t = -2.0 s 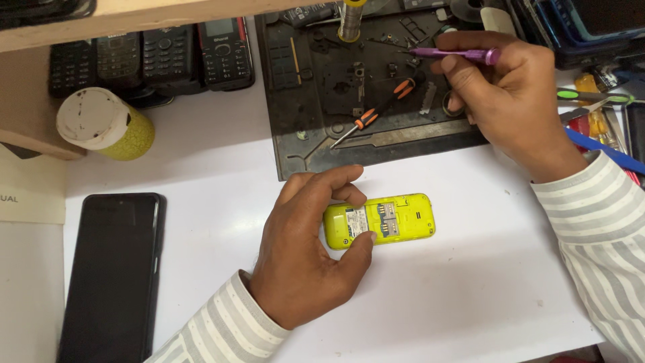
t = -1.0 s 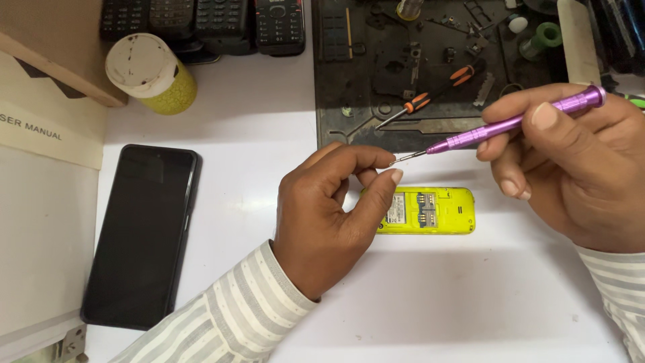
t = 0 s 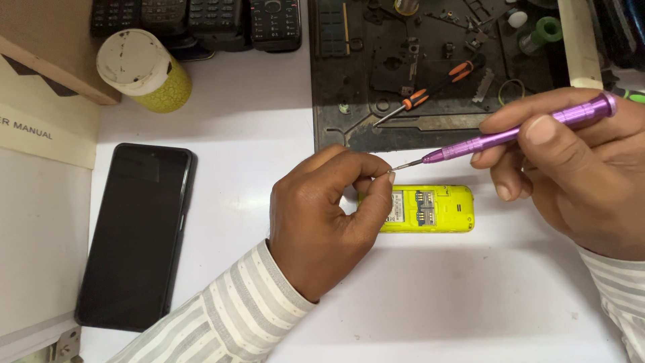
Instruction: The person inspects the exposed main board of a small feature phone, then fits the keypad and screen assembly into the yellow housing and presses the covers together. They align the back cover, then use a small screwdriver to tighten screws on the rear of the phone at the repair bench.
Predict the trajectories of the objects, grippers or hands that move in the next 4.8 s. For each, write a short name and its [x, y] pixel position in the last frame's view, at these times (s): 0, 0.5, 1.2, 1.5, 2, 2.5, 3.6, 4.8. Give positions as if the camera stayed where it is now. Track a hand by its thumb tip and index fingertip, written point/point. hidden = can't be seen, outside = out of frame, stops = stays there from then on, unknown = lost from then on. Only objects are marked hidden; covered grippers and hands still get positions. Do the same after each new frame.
purple precision screwdriver: [509, 135] [504, 140] [549, 136] [562, 153] [553, 154] [547, 151] [537, 148] [542, 166]
left hand: [384, 180]/[384, 175] [383, 183]/[383, 181] [386, 199]/[384, 172] [400, 235]/[399, 166] [392, 241]/[393, 171] [392, 240]/[393, 174] [392, 239]/[392, 175] [498, 192]/[489, 174]
right hand: [542, 123]/[503, 121] [531, 128]/[498, 127] [582, 117]/[544, 131] [561, 143]/[541, 147] [530, 143]/[526, 151] [526, 142]/[520, 153] [502, 154]/[510, 159] [525, 180]/[519, 162]

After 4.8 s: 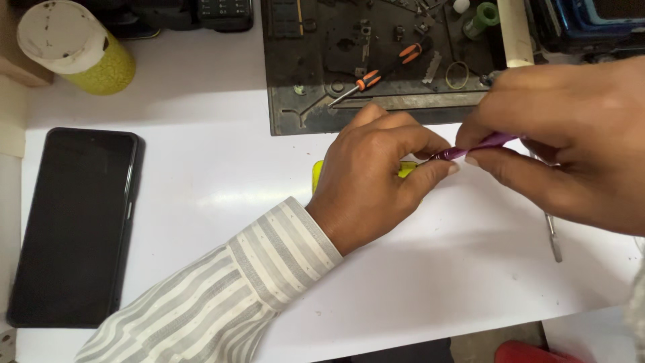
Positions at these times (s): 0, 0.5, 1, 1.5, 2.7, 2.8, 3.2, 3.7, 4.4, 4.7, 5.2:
purple precision screwdriver: [482, 145] [443, 153] [434, 159] [429, 161] [428, 164] [427, 164] stops
yellow feature phone: [371, 178] [391, 183] stops
left hand: [445, 171]/[437, 155] [413, 207]/[396, 169] stops
right hand: [468, 159]/[463, 142] [482, 153]/[478, 137] [467, 158]/[501, 142] [463, 154]/[457, 136] [467, 159]/[456, 140] [478, 155]/[460, 139] [479, 155]/[488, 155] [478, 161]/[486, 154] [477, 156]/[479, 148] [487, 164]/[493, 156] [480, 152]/[474, 147]

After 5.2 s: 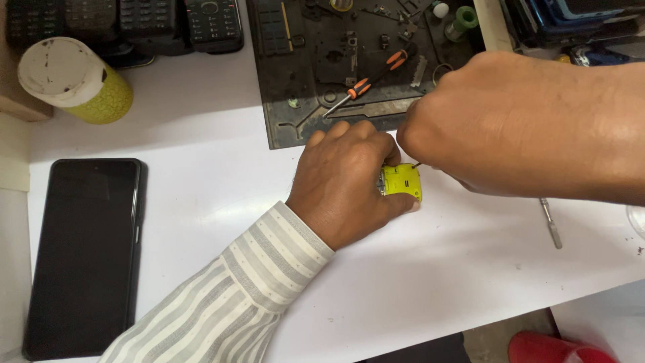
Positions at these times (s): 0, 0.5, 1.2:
right hand: [472, 148]/[465, 144] [469, 160]/[473, 156] [474, 141]/[479, 137]

